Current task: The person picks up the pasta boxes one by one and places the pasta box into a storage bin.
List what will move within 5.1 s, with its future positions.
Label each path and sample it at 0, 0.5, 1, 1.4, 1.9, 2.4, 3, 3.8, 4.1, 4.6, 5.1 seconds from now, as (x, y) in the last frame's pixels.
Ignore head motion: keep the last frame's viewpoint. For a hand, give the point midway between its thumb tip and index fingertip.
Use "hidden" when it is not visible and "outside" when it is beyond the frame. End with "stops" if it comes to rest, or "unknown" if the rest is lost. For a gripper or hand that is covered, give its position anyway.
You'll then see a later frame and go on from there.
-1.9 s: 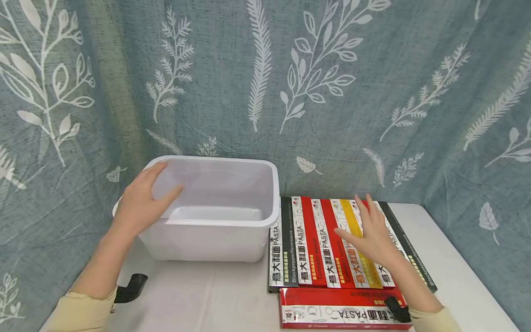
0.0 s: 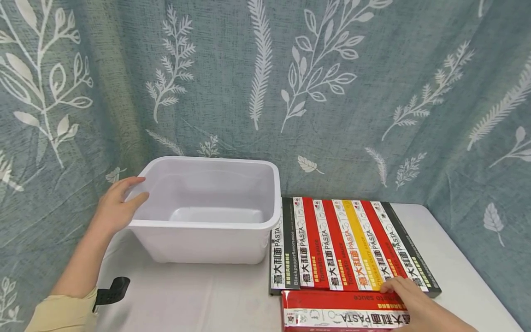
red pasta box: (347, 312) (351, 311) (346, 303) (335, 276) (307, 221) (266, 201) (236, 195) (217, 210) (212, 217) hidden hidden
right hand: (366, 305) (373, 305) (372, 294) (364, 273) (336, 224) (296, 194) (261, 181) (226, 195) (219, 201) (228, 189) (274, 197)

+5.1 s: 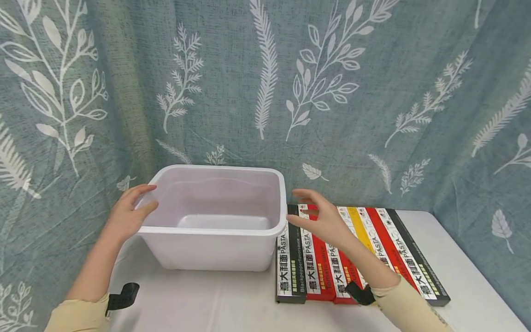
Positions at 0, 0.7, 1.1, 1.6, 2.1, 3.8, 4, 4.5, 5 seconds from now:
black pasta box: (414, 253) (414, 253) (414, 253) (414, 253) (414, 253) (412, 243) (414, 243) (414, 239) (416, 236)
right hand: (280, 204) (348, 239) (371, 248) (396, 260) (403, 276) (418, 264) (421, 260) (425, 252) (430, 246)

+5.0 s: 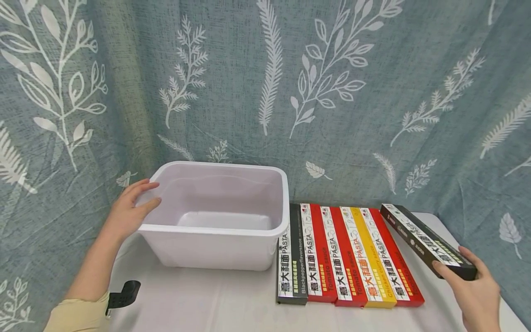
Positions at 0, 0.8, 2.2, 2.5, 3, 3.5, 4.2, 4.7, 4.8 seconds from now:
black pasta box: (424, 240) (382, 219) (284, 201) (269, 200) (252, 202) (243, 206) (232, 203) (224, 222) (224, 222)
right hand: (434, 248) (399, 231) (311, 201) (293, 191) (262, 180) (247, 181) (244, 176) (253, 174) (257, 175)

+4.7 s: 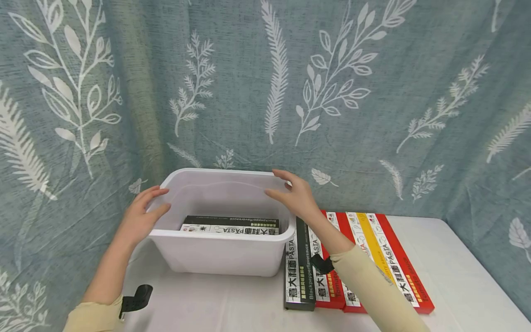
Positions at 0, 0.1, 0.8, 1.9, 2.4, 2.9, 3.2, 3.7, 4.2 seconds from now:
right hand: (259, 180) (263, 181) (308, 204) (362, 252) (384, 262) (396, 276) (395, 281) stops

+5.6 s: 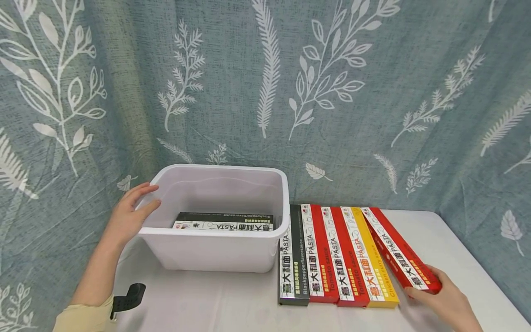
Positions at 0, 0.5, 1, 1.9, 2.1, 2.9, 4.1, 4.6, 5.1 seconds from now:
red pasta box: (399, 248) (405, 244) (407, 244) (393, 230) (382, 225) (337, 211) (278, 209) (262, 206) (250, 209)
right hand: (401, 273) (414, 257) (418, 252) (414, 240) (405, 238) (368, 223) (314, 203) (297, 195) (278, 190)

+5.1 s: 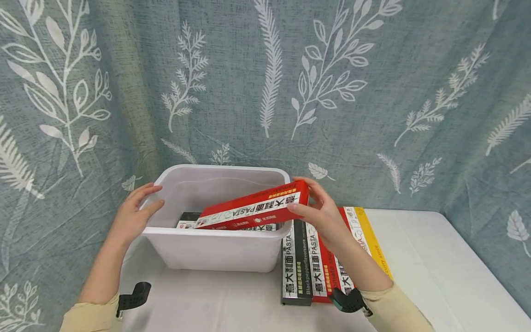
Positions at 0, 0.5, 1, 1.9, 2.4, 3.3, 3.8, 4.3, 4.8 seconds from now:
red pasta box: (253, 208) (247, 214) (223, 224) stops
right hand: (281, 190) (260, 190) (248, 201) (286, 208) (310, 218) (352, 242) (359, 256) (358, 266) (359, 268)

